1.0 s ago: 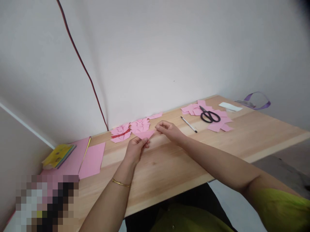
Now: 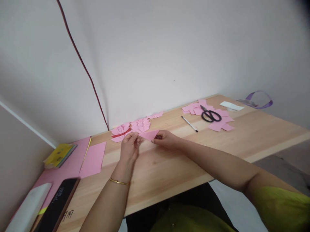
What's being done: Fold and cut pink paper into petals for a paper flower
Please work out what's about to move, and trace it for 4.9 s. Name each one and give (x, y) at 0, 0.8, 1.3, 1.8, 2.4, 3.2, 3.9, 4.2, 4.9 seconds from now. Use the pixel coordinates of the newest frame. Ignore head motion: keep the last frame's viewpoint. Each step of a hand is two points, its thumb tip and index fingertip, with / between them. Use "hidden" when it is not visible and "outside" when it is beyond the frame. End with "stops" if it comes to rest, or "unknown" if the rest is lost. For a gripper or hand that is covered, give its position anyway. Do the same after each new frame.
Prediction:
folded pink paper triangle: (149, 135) (148, 135) (148, 135) (148, 135) (149, 136) (150, 140) (150, 133) (143, 137) (149, 140)
left hand: (138, 133)/(137, 136) (146, 137)/(145, 140) (146, 137)/(145, 139) (146, 138)/(147, 138) (147, 138)/(147, 139) (146, 137)/(151, 136) (151, 142)/(151, 135) (148, 137)/(148, 135) (144, 135)/(153, 139)
right hand: (152, 141)/(148, 139) (154, 137)/(152, 132) (156, 133)/(153, 132) (156, 133)/(152, 134) (155, 136)/(152, 136) (154, 137)/(156, 137) (152, 139)/(150, 133) (151, 146)/(150, 138) (154, 136)/(155, 137)

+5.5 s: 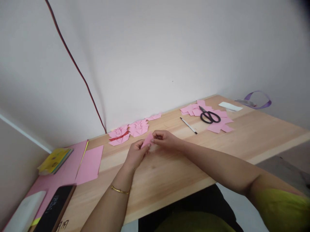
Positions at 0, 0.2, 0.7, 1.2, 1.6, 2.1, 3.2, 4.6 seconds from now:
left hand: (151, 145)/(150, 148) (150, 145)/(149, 144) (148, 143)/(147, 140) (149, 143)/(148, 142) (149, 143)/(148, 141) (149, 143)/(149, 141) (150, 145)/(150, 145) (152, 145)/(151, 144)
right hand: (151, 142)/(154, 143) (151, 142)/(152, 143) (152, 143)/(148, 142) (152, 144)/(148, 143) (152, 144)/(148, 143) (152, 143)/(148, 142) (153, 136)/(157, 138) (159, 129)/(161, 132)

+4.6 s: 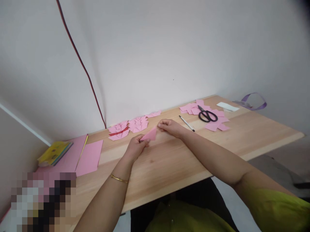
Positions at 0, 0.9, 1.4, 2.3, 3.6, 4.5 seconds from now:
right hand: (158, 125)/(160, 128) (151, 138)/(153, 138) (151, 137)/(150, 136) (151, 137)/(150, 136) (156, 124)/(154, 131) (153, 132)/(153, 135)

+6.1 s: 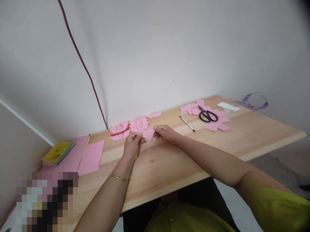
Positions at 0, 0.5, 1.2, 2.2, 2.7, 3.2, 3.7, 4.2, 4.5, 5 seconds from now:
left hand: (143, 134)/(142, 136) (138, 130)/(142, 135) (146, 136)/(146, 139) (137, 131)/(137, 133) (148, 138)/(147, 141) (148, 138)/(147, 141) (149, 138)/(148, 141) stops
right hand: (154, 128)/(154, 135) (153, 129)/(154, 133) (153, 129)/(155, 132) (150, 137)/(147, 136) (153, 130)/(155, 131) (149, 139)/(147, 138) (151, 134)/(153, 136) (150, 136)/(150, 137) stops

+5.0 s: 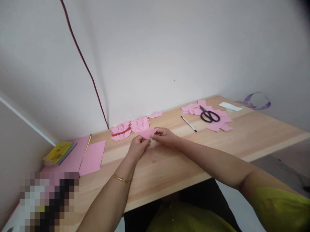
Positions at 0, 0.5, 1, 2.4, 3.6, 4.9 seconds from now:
left hand: (150, 140)/(150, 139) (150, 138)/(149, 138) (143, 133)/(144, 135) (147, 138)/(148, 138) (140, 136)/(141, 138) (151, 139)/(150, 139)
right hand: (152, 136)/(150, 137) (153, 134)/(152, 135) (153, 132)/(154, 134) (156, 129)/(157, 131) (155, 130)/(156, 130) (153, 135)/(154, 136)

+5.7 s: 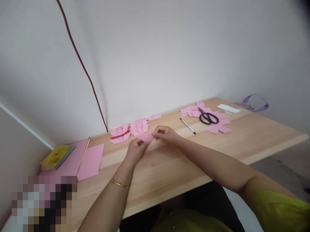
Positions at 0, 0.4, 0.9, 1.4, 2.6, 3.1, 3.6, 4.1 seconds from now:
left hand: (150, 141)/(149, 142) (151, 141)/(149, 143) (146, 138)/(144, 141) (145, 138)/(144, 139) (150, 142)/(149, 142) (148, 141)/(150, 139) (140, 142)/(142, 143) (137, 137)/(136, 138)
right hand: (153, 135)/(155, 137) (151, 139)/(150, 140) (150, 143)/(147, 143) (150, 141)/(148, 141) (154, 132)/(156, 134) (152, 138)/(154, 140) (155, 134)/(157, 136) (157, 129)/(159, 131)

